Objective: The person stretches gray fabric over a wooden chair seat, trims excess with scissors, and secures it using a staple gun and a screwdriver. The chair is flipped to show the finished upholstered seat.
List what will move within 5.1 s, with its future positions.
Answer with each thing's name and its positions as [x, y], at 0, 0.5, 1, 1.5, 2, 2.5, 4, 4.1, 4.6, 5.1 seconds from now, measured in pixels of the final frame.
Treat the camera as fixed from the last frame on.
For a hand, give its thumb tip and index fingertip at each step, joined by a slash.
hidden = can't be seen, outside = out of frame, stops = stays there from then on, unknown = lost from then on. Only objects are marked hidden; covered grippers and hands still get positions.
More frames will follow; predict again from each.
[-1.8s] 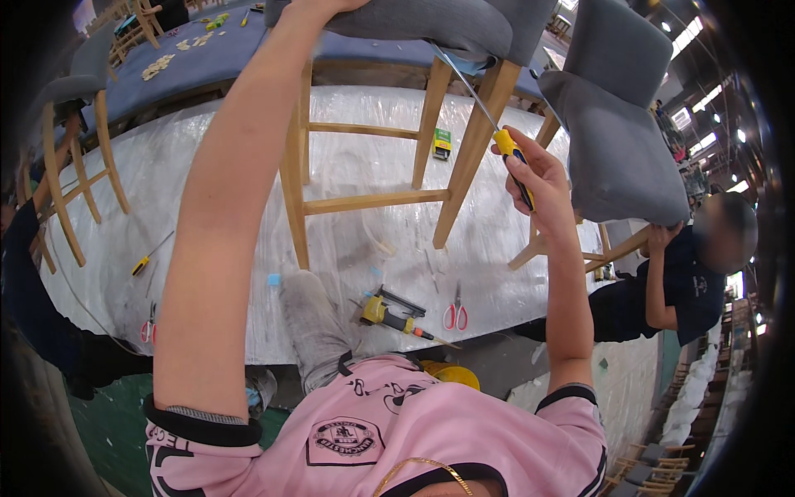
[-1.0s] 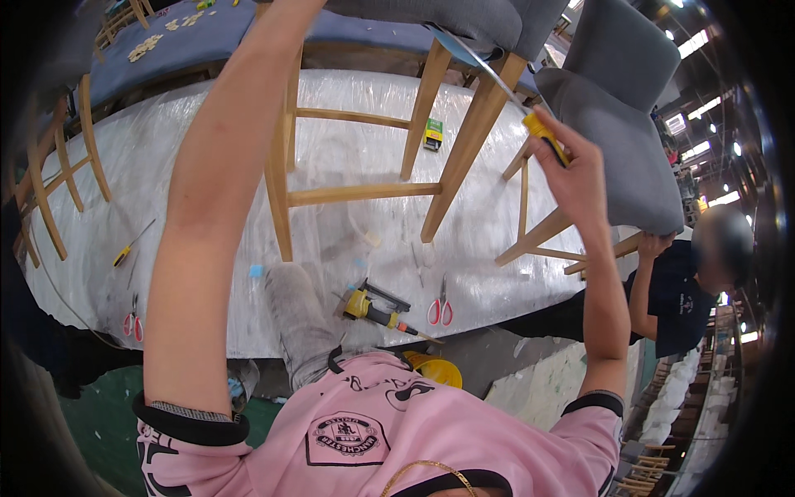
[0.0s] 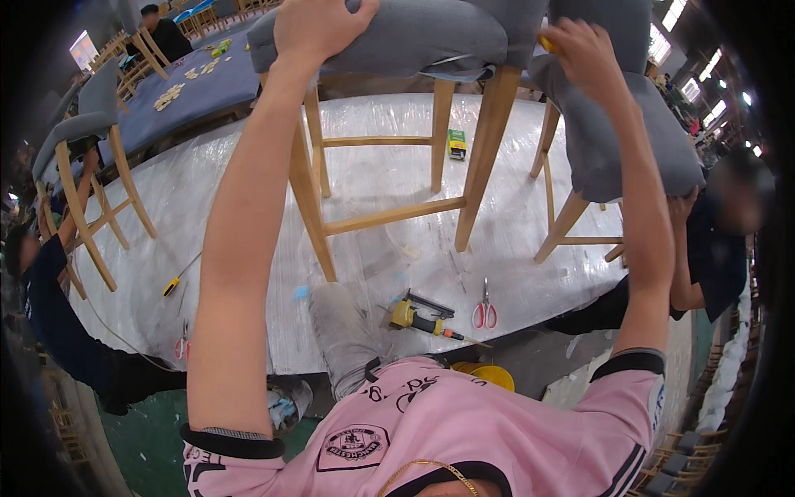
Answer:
yellow and black screwdriver: [542, 43] [443, 282] [442, 275] stops
left hand: outside [390, 48]/outside [390, 60]/outside [390, 68]/[376, 6] [393, 68]/[375, 7] [395, 68]/[375, 9] [399, 67]/[384, 11] [396, 65]/[381, 10] [388, 66]/[369, 12] [392, 72]/[380, 16]
right hand: [561, 53]/[539, 37] [444, 290]/[444, 279] [419, 93]/[427, 88] [416, 82]/[422, 80] [416, 85]/[422, 83] [416, 83]/[424, 82] outside outside outside outside/[407, 20]

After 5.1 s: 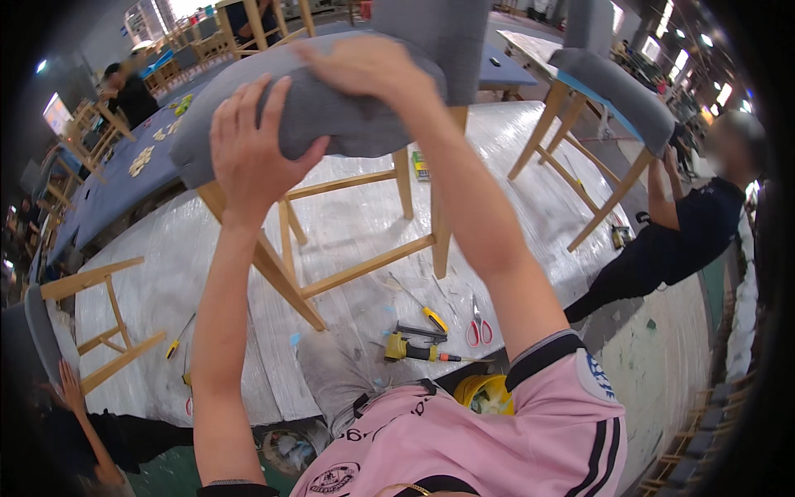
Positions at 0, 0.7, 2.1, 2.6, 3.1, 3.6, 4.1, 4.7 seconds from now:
left hand: [319, 133]/[290, 80] [244, 105]/[223, 87] [243, 91]/[224, 80] [394, 79]/[344, 65] [260, 89]/[212, 75] [415, 81]/[370, 31] [368, 102]/[333, 53] [351, 131]/[366, 65]
right hand: [296, 55]/[332, 65] [392, 132]/[377, 156] [406, 110]/[416, 134] [426, 130]/[434, 125] [421, 135]/[423, 142] [424, 122]/[429, 120] [419, 127]/[424, 126] [426, 160]/[424, 164]

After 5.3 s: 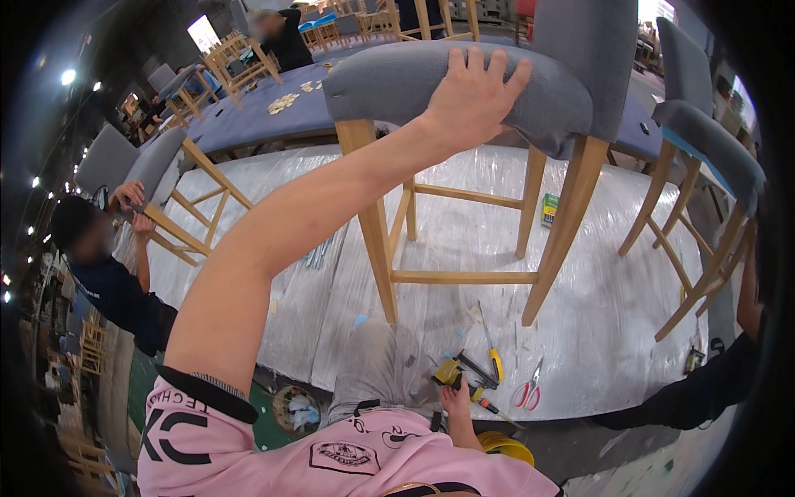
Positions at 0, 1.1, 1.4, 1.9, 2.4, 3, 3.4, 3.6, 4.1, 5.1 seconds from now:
yellow and black pneumatic staple gun: [463, 378] [542, 280] [521, 244] [528, 227] [529, 202] [506, 221] [503, 220] [526, 210] [548, 202] [539, 226]
left hand: [503, 120]/[522, 63] [497, 144]/[531, 89] [490, 128]/[531, 85] [501, 134]/[520, 58] [502, 108]/[491, 36] [474, 134]/[518, 75] [467, 129]/[518, 82] [490, 122]/[537, 68] [514, 75]/[465, 30] [479, 129]/[531, 79]
right hand: [465, 376]/[452, 381] [502, 251]/[536, 222] [488, 219]/[516, 190] [493, 219]/[508, 200] [499, 198]/[510, 174] [474, 212]/[490, 189] [471, 214]/[485, 196] [489, 208]/[509, 182] [509, 200]/[526, 173] [486, 218]/[503, 192]

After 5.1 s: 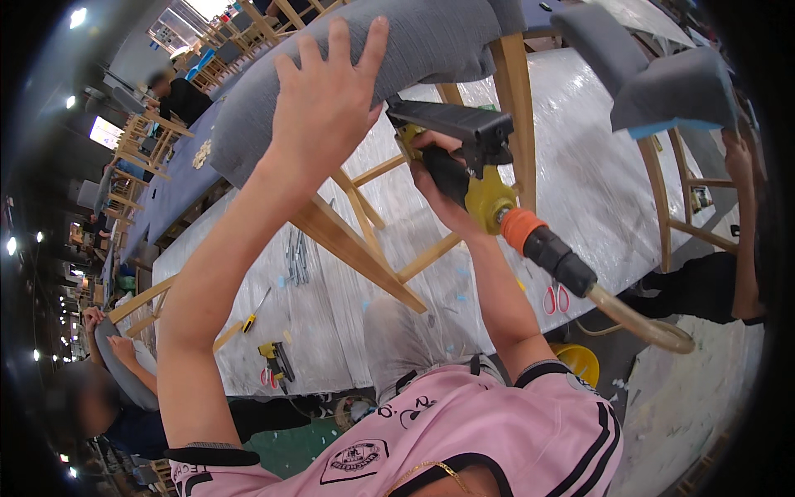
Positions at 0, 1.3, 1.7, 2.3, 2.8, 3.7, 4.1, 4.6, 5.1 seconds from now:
yellow and black pneumatic staple gun: [456, 162] [458, 174] [437, 171] [410, 189] [437, 164] [414, 190] [432, 175] [418, 203] [397, 197]
left hand: [365, 94]/[385, 23] [360, 97]/[353, 32] [351, 93]/[369, 33] [327, 107]/[372, 48] [330, 106]/[282, 44] [326, 133]/[332, 47] [297, 130]/[264, 62] [321, 130]/[308, 54] [314, 149]/[304, 59]
right hand: [414, 172]/[418, 139] [413, 181]/[412, 154] [397, 178]/[402, 145] [385, 194]/[377, 163] [397, 181]/[393, 154] [376, 197]/[377, 162] [383, 197]/[381, 170] [368, 202]/[369, 173] [371, 199]/[365, 155]

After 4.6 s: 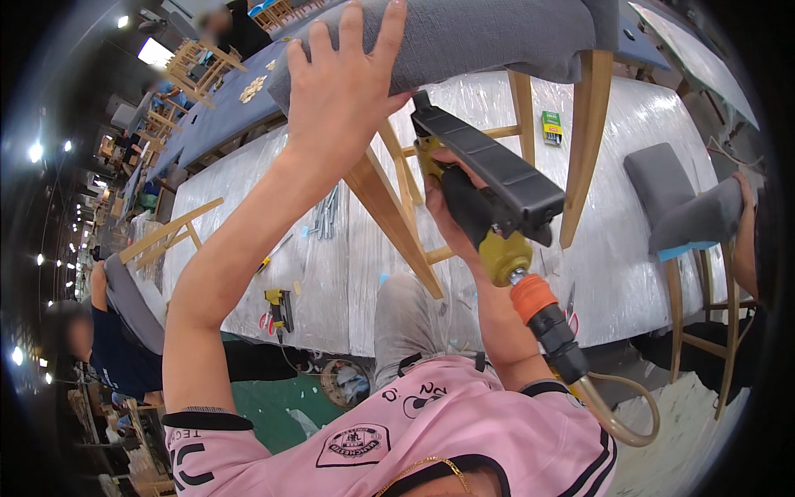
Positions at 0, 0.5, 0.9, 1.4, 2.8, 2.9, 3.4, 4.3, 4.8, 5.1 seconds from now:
yellow and black pneumatic staple gun: [482, 193] [462, 182] [469, 180] [439, 202] [411, 220] [414, 225] [415, 226] [401, 215] [393, 216] [400, 220]
left hand: [397, 88]/[407, 5] [384, 106]/[401, 9] [389, 99]/[373, 5] [373, 96]/[382, 10] [360, 120]/[350, 38] [360, 121]/[352, 41] [361, 118]/[342, 24] [341, 121]/[339, 23] [345, 122]/[340, 27] [337, 123]/[338, 23]
right hand: [430, 177]/[440, 147] [433, 174]/[439, 127] [431, 175]/[436, 148] [419, 184]/[428, 138] [406, 203]/[414, 176] [403, 210]/[412, 183] [418, 199]/[425, 170] [402, 195]/[400, 168] [400, 200]/[402, 170] [398, 200]/[400, 168]

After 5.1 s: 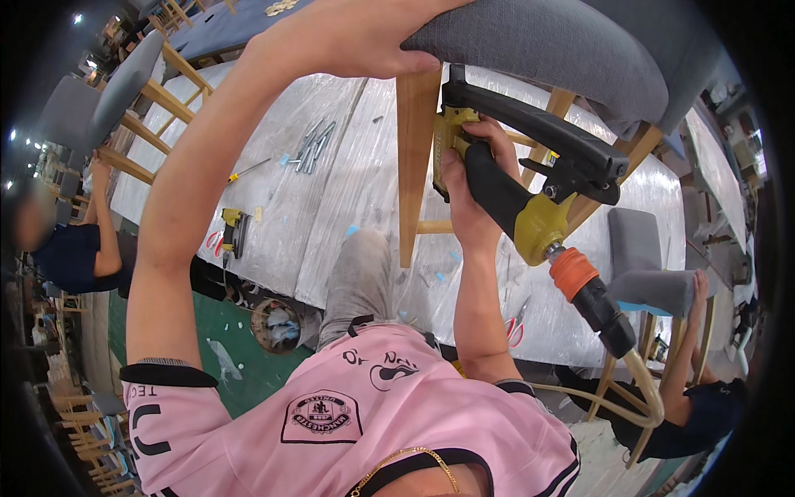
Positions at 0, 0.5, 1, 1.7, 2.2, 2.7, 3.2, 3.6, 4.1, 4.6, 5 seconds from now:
yellow and black pneumatic staple gun: [515, 168] [530, 142] [505, 293] [451, 315] [464, 325] [464, 325] [446, 318] [446, 315] [443, 316] [446, 315] [484, 334]
wooden chair with gray fabric seat: [544, 43] [544, 43] [544, 43] [544, 43] [544, 43] [574, 57] [561, 60] stops
left hand: [430, 55]/outside [443, 59]/outside [444, 1]/outside [446, 1]/outside [442, 44]/outside [551, 49]/outside [604, 101]/[642, 51] [637, 63]/outside [632, 119]/[637, 49] [629, 138]/[664, 71] [636, 127]/[635, 50]
right hand: [446, 153]/[464, 125] [455, 139]/[475, 107] [474, 290]/[486, 277] [433, 311]/[430, 316] [612, 217]/[600, 208] [596, 212]/[575, 200] [436, 318]/[433, 321] [435, 311]/[431, 316] [432, 310]/[426, 319] [438, 309]/[431, 313] [471, 332]/[459, 318]

